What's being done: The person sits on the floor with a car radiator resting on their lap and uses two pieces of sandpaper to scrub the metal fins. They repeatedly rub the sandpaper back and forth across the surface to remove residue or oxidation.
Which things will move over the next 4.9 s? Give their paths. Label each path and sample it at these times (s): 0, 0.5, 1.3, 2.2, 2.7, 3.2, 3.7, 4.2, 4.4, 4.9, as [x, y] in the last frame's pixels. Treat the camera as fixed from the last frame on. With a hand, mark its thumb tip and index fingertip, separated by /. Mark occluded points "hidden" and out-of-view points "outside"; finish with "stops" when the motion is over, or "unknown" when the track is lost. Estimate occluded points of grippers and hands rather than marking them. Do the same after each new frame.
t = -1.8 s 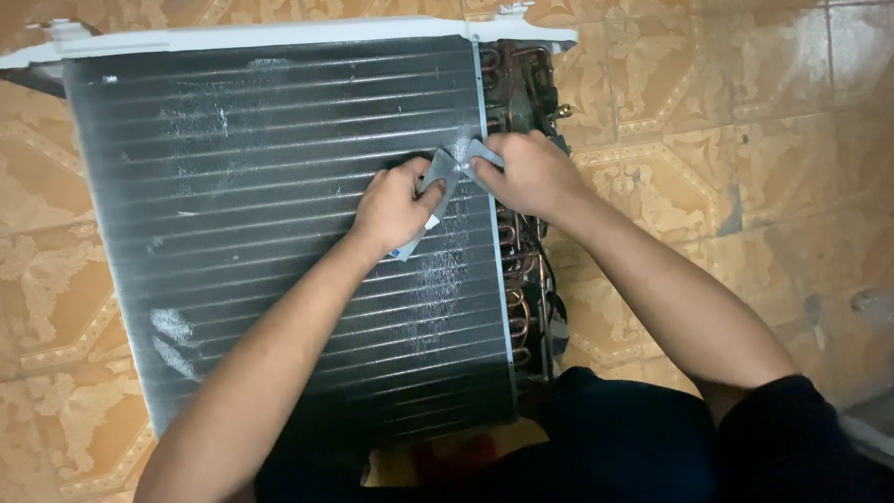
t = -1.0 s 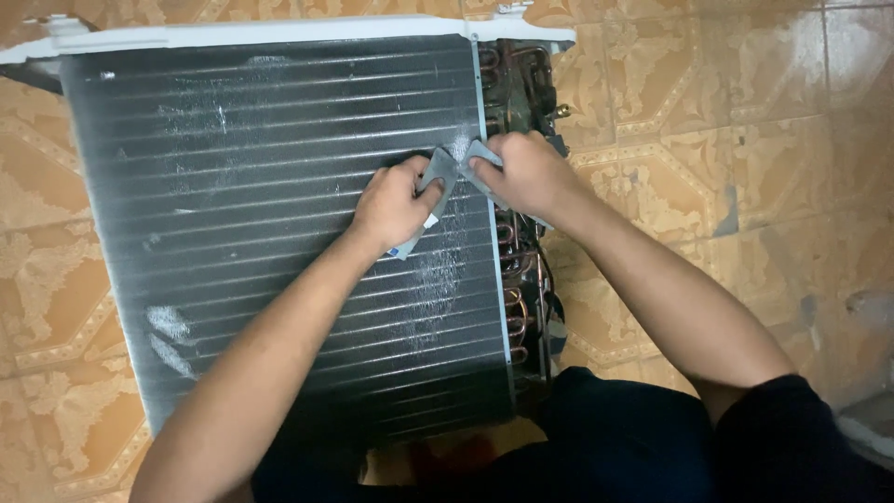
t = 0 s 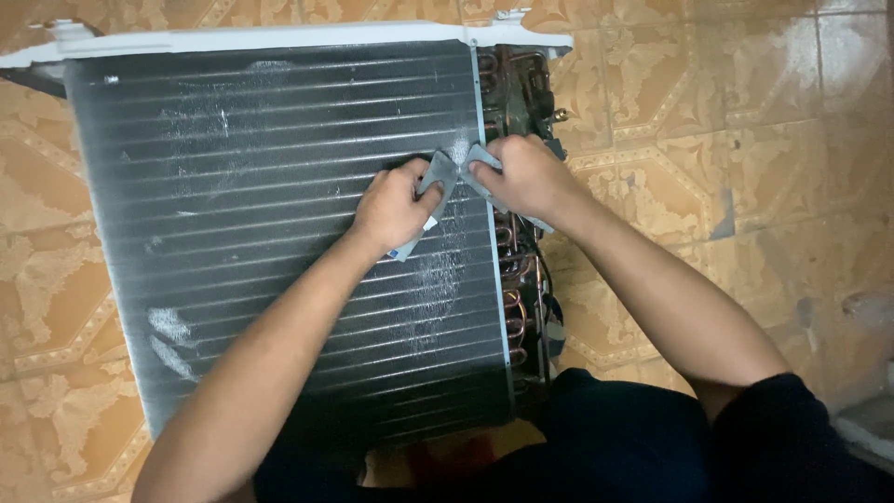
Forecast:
gray flat scraping piece with white and blue label: [433, 193] [432, 192] [434, 192] [433, 194] [433, 193] [438, 193] [400, 178] [415, 185] stops
left hand: [434, 190]/[431, 185] [436, 190]/[431, 185] [434, 191]/[431, 185] [437, 193]/[434, 189] [439, 191]/[432, 190] [441, 194]/[438, 195] [404, 170]/[401, 169] [420, 185]/[415, 182] [420, 184]/[414, 185] [422, 187]/[411, 189]
right hand: [480, 169]/[486, 181] [480, 169]/[488, 182] [479, 165]/[491, 179] [477, 164]/[485, 174] [474, 166]/[485, 169] [465, 170]/[477, 183] [482, 147]/[499, 162] [471, 161]/[479, 163] [469, 164]/[477, 168] [464, 167]/[471, 167]

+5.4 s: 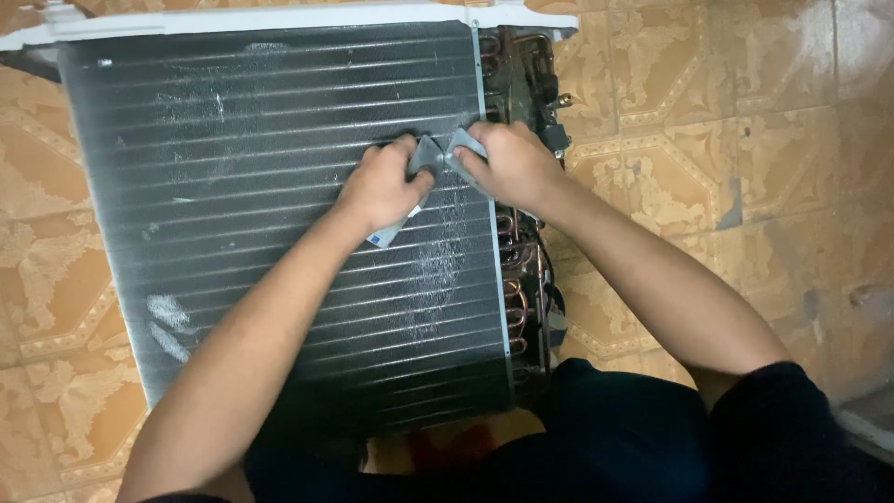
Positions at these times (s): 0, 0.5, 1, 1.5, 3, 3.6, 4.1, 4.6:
gray flat scraping piece with white and blue label: [420, 176] [422, 170] [423, 170] [424, 170] [423, 172] [426, 169] stops
left hand: [426, 179]/[414, 177] [426, 181]/[418, 173] [428, 180]/[419, 169] [429, 181]/[420, 169] [427, 179]/[421, 176] [430, 179]/[422, 170] [434, 181]/[420, 157] [435, 181]/[433, 170]

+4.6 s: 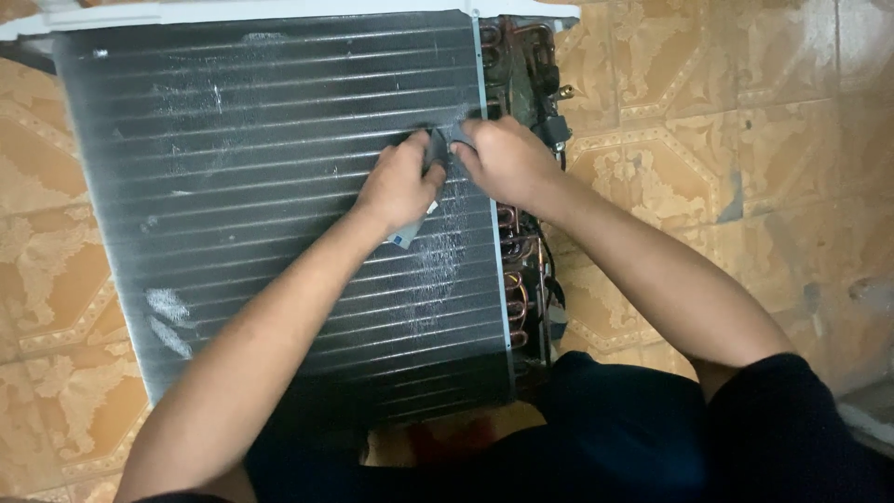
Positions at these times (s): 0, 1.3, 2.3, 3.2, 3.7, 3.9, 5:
gray flat scraping piece with white and blue label: [434, 156] [420, 148] [430, 159] [444, 156] [444, 154] [441, 152] [372, 152]
plain gray flat scraping piece: [460, 140] [462, 130] [465, 135] [463, 136] [463, 137] [462, 134] [503, 117]
left hand: [439, 172]/[436, 161] [422, 154]/[417, 147] [432, 165]/[428, 164] [438, 178]/[431, 156] [437, 171]/[431, 151] [438, 169]/[432, 150] [376, 131]/[371, 131]
right hand: [464, 147]/[468, 150] [470, 142]/[475, 143] [471, 146]/[477, 143] [467, 138]/[479, 146] [466, 145]/[475, 149] [465, 149]/[474, 148] [487, 135]/[505, 113]

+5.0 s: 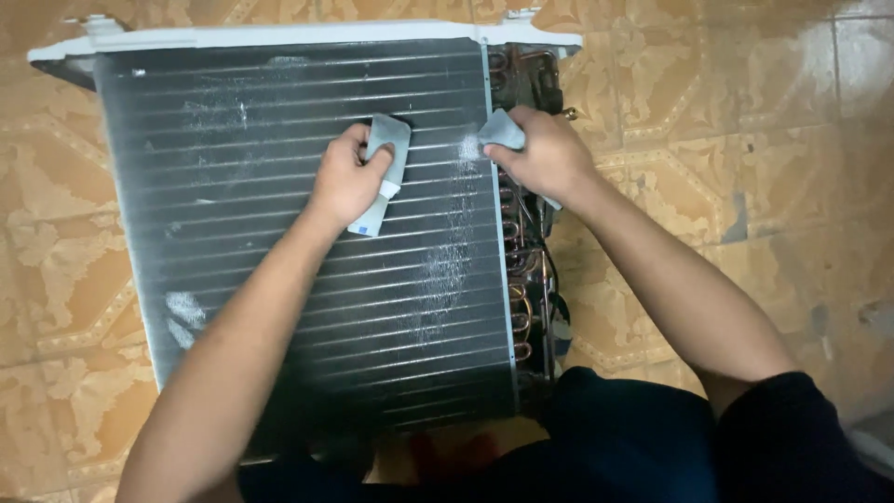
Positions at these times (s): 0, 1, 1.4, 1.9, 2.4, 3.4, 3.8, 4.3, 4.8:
gray flat scraping piece with white and blue label: [384, 168] [400, 175] [454, 175] [450, 164] stops
plain gray flat scraping piece: [503, 134] [500, 139] [496, 149] [499, 149] [492, 149] stops
left hand: [387, 149]/[384, 149] [397, 180]/[396, 164] [452, 187]/[446, 169] [446, 175]/[439, 165] [447, 181]/[443, 165] [449, 180]/[446, 164] [446, 182]/[440, 165] stops
right hand: [489, 150]/[505, 131] [497, 141]/[517, 154] [498, 149]/[514, 170] [497, 152]/[521, 167] [493, 151]/[509, 169] stops

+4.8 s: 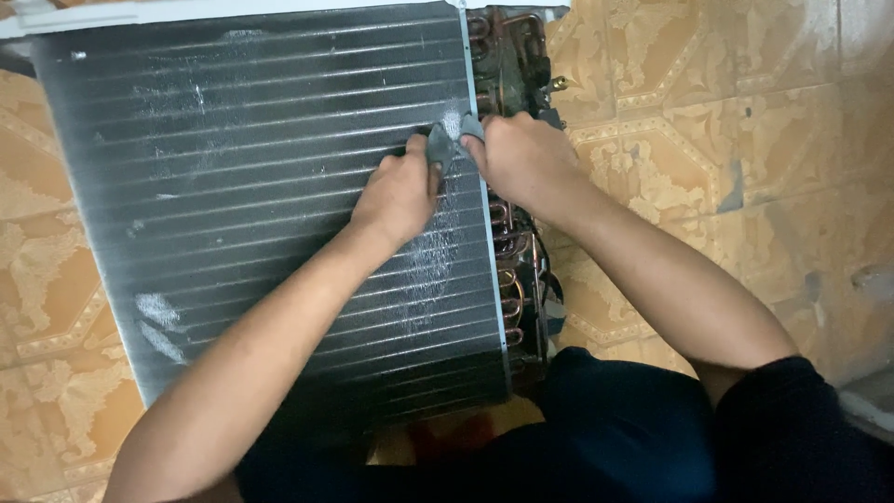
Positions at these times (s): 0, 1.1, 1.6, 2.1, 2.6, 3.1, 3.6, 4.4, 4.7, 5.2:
gray flat scraping piece with white and blue label: [437, 149] [444, 156] [428, 128] [434, 148] [434, 145] [435, 145] [438, 147] [440, 148] [439, 149] [429, 133]
left hand: [431, 169]/[423, 156] [440, 174]/[442, 160] [420, 147]/[421, 120] [427, 168]/[425, 153] [420, 160]/[417, 142] [429, 164]/[424, 144] [428, 168]/[422, 144] [433, 171]/[426, 151] [434, 169]/[431, 151] [414, 155]/[416, 134]
right hand: [475, 142]/[495, 151] [469, 147]/[487, 157] [465, 116]/[495, 130] [471, 140]/[492, 152] [469, 142]/[490, 156] [466, 138]/[488, 155] [465, 141]/[487, 159] [460, 145]/[487, 156] [463, 143]/[487, 155] [460, 127]/[478, 129]

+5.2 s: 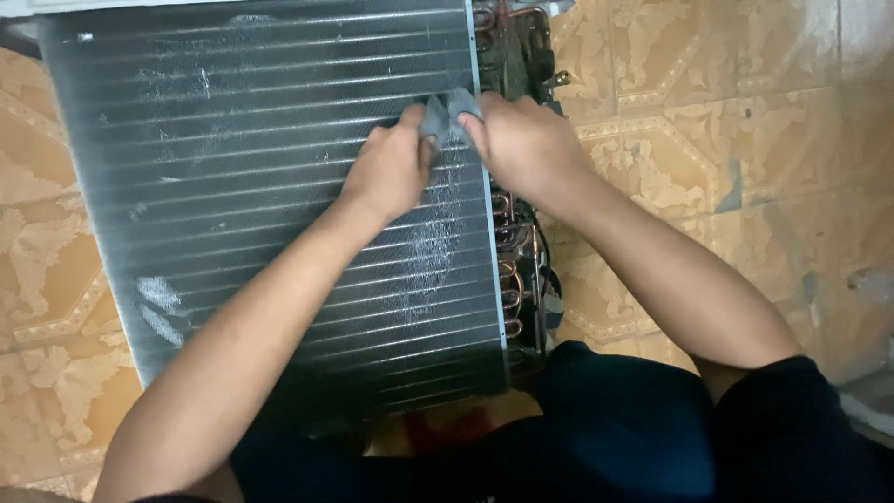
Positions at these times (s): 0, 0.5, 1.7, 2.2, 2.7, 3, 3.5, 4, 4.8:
right hand: [466, 117]/[485, 119] [474, 125]/[494, 138] [475, 127]/[496, 141] [474, 128]/[490, 140] [471, 128]/[489, 140] [469, 128]/[489, 141] [468, 127]/[489, 147] [470, 126]/[488, 141] [466, 128]/[484, 140]

